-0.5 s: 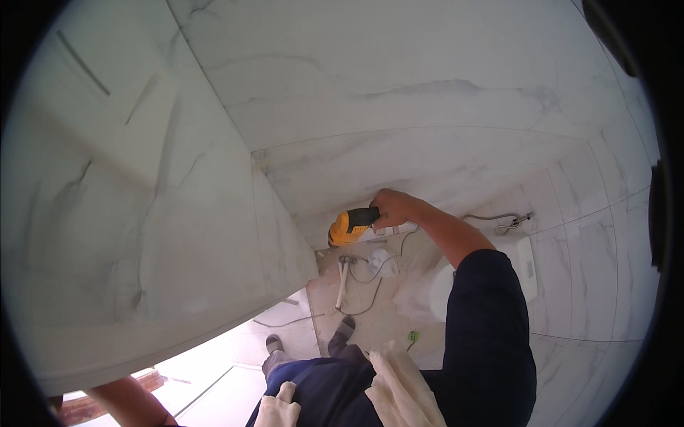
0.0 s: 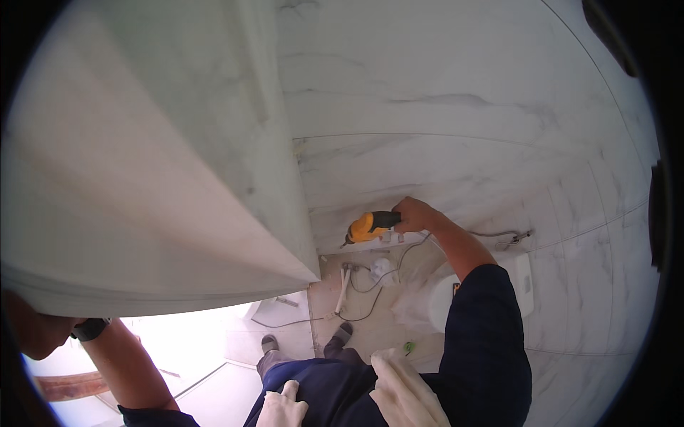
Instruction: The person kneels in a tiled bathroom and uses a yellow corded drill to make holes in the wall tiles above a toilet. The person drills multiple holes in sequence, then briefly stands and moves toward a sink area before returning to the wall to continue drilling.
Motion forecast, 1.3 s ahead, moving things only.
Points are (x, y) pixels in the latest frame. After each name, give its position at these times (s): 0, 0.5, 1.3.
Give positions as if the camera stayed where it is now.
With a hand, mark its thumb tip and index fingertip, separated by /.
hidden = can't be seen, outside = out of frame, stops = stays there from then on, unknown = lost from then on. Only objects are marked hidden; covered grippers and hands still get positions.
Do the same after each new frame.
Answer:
yellow and black corded drill: (370, 225) (359, 228) (389, 274)
right hand: (396, 231)/(396, 223) (388, 228)/(385, 218) (393, 288)/(401, 287)

